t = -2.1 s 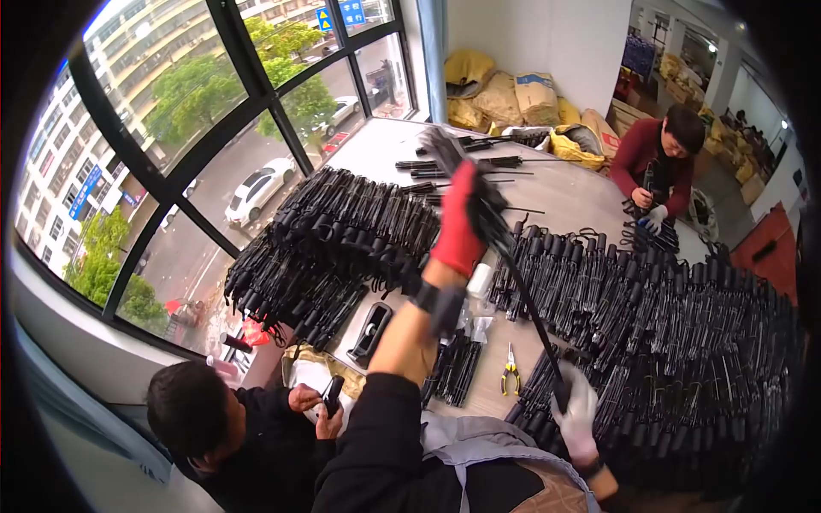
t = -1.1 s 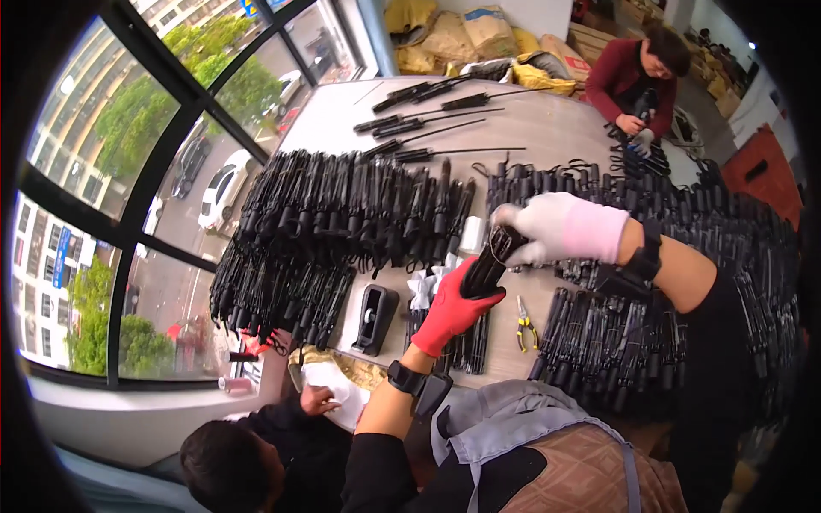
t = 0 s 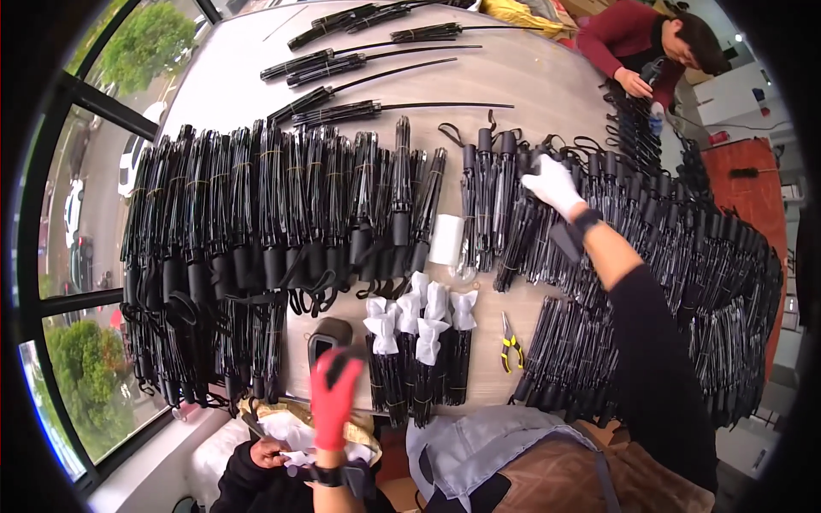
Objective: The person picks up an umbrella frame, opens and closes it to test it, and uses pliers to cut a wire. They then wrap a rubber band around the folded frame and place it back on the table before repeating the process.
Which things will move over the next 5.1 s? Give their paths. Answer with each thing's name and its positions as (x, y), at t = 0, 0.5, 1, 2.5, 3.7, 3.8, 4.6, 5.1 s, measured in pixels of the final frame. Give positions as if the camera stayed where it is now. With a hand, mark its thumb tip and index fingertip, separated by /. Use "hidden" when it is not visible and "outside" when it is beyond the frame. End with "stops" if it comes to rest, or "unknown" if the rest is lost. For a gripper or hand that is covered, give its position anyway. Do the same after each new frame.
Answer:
black folding umbrella frame: (521, 228) (562, 348) (592, 387) (604, 415) hidden hidden (580, 441) (585, 401)
left hand: (358, 364)/(351, 354) (573, 351)/(571, 327) (593, 397)/(591, 381) (616, 465)/(648, 386) (733, 423)/(725, 393) (699, 446)/(684, 420) outside/(673, 372) (669, 408)/(649, 364)
right hand: (534, 178)/(542, 173) (587, 407)/(595, 397) (614, 374)/(630, 344) (578, 450)/(574, 426) (630, 370)/(641, 330) (622, 426)/(620, 385) (603, 440)/(611, 403) (604, 411)/(575, 402)

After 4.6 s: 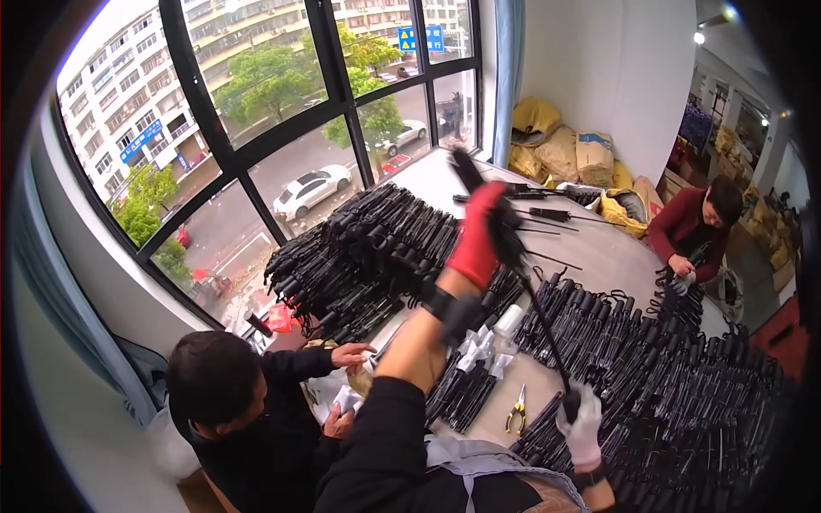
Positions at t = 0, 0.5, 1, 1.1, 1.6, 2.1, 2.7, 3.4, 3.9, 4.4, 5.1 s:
black folding umbrella frame: (516, 263) (527, 280) (504, 182) (506, 187) (489, 283) (508, 306) (502, 321) (343, 293) hidden hidden hidden
black folding umbrella frame: hidden hidden hidden hidden hidden hidden hidden hidden (552, 300) (535, 350) (513, 387)
left hand: (503, 197)/(516, 202) (549, 257)/(547, 256) (552, 276)/(544, 276) (557, 292)/(552, 288) (447, 196)/(479, 201) (523, 292)/(528, 290) (502, 345)/(500, 322) (352, 308)/(344, 291) (431, 335)/(431, 335) (548, 346)/(550, 344) (515, 394)/(513, 366)
right hand: (554, 402)/(568, 386) (548, 332)/(536, 339) (555, 318)/(543, 315) (556, 326)/(546, 327) (573, 428)/(557, 428) (553, 348)/(549, 329) (519, 320)/(523, 300) (561, 311)/(564, 313) (565, 274)/(573, 271) (574, 376)/(576, 368) (531, 367)/(528, 353)

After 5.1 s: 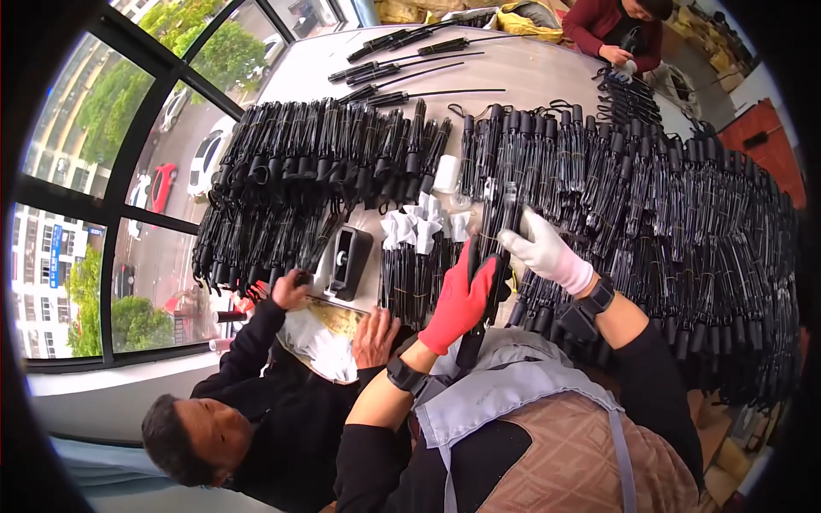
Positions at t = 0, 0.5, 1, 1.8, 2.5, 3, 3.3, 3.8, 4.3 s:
black folding umbrella frame: (489, 263) (491, 239) (493, 248) (458, 136) outside (420, 22) (405, 126) (489, 121) (400, 5)
left hand: (495, 269)/(478, 235) (496, 254)/(477, 219) (501, 272)/(508, 253) (477, 132)/(493, 131) (514, 85)/(505, 91) (438, 115)/(431, 99) (298, 42)/(336, 35) (521, 101)/(516, 103) (517, 118)/(509, 123)
right hand: (499, 234)/(489, 216) (503, 233)/(508, 220) (625, 244)/(611, 245) (511, 226)/(507, 229) (502, 156)/(494, 137) (566, 199)/(545, 209) (594, 267)/(573, 280) (541, 195)/(522, 203) (519, 174)/(507, 172)

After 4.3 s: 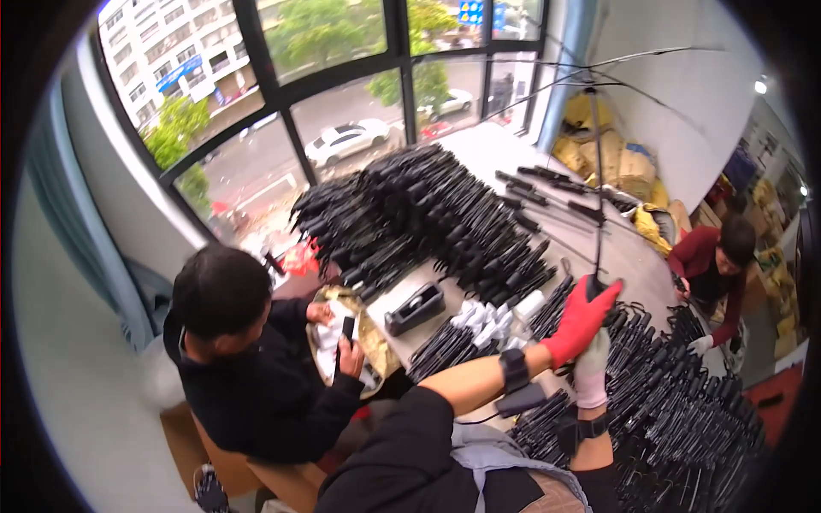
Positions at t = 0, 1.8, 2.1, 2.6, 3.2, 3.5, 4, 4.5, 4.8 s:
black folding umbrella frame: (599, 173) (551, 296) (463, 261) (372, 246) hidden hidden hidden hidden hidden
black folding umbrella frame: hidden hidden hidden (568, 314) (573, 312) (604, 337) (557, 348) (519, 354) (559, 324)
left hand: (615, 288)/(607, 290) (550, 322)/(549, 305) (466, 283)/(465, 265) (384, 253)/(381, 234) (571, 327)/(595, 299) (579, 344)/(595, 317) (568, 361)/(569, 349) (522, 363)/(533, 344) (571, 325)/(583, 333)
right hand: (592, 326)/(584, 321) (566, 298)/(567, 284) (549, 324)/(546, 330) (563, 321)/(578, 321) (608, 338)/(603, 326) (626, 330)/(623, 319) (581, 340)/(591, 328) (578, 375)/(575, 383) (597, 371)/(575, 369)

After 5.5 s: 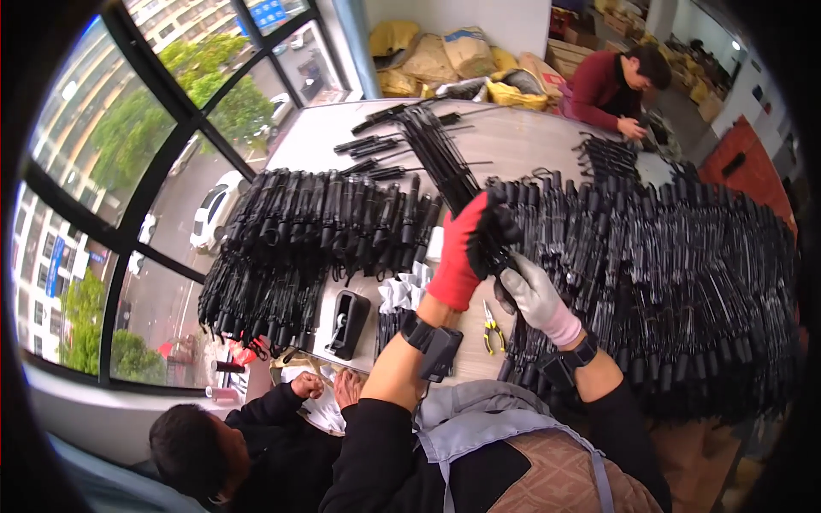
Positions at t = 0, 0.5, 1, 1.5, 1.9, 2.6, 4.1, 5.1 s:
black folding umbrella frame: (459, 199) (449, 118) (406, 83) (428, 190) (473, 190) (413, 86) (461, 244) (271, 309)
left hand: (482, 197)/(499, 196) (489, 161)/(482, 160) (505, 199)/(497, 202) (371, 123)/(391, 128) (487, 159)/(488, 163) (510, 184)/(505, 193) (478, 270)/(475, 252) (287, 295)/(283, 288)
right hand: (503, 272)/(497, 280) (486, 205)/(476, 206) (502, 240)/(492, 236) (565, 305)/(546, 316) (517, 247)/(510, 264) (502, 239)/(493, 230) (511, 223)/(495, 188) (479, 201)/(487, 195)

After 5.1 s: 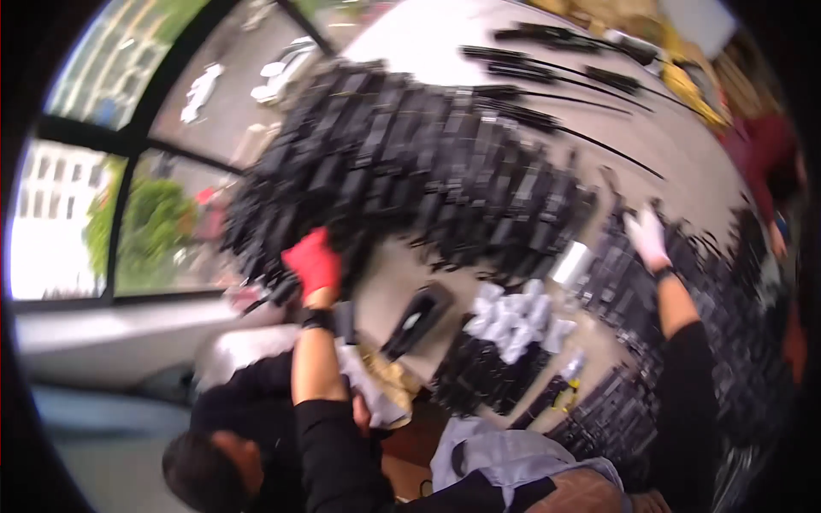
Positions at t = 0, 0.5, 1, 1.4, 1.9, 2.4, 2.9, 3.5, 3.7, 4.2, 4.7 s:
black folding umbrella frame: hidden (629, 250) (626, 358) (614, 388) (580, 419) (615, 408) (604, 420) (686, 427) (689, 414) (768, 315) (787, 272)
left hand: (334, 247)/(331, 234) (380, 279)/(366, 267) (643, 370)/(641, 348) (606, 400)/(611, 375) (568, 411)/(582, 389) (599, 411)/(626, 383) (623, 424)/(632, 402) (699, 416)/(717, 390) (705, 414)/(715, 396) (743, 400)/(729, 383) (701, 440)/(694, 405)
right hand: (628, 218)/(637, 212) (643, 218)/(655, 209) (636, 431)/(646, 420) (623, 410)/(633, 403) (594, 440)/(601, 430) (618, 442)/(623, 433) (681, 479)/(669, 476) (641, 491)/(638, 464) (639, 470)/(624, 458) (686, 408)/(675, 384) (670, 438)/(656, 429)

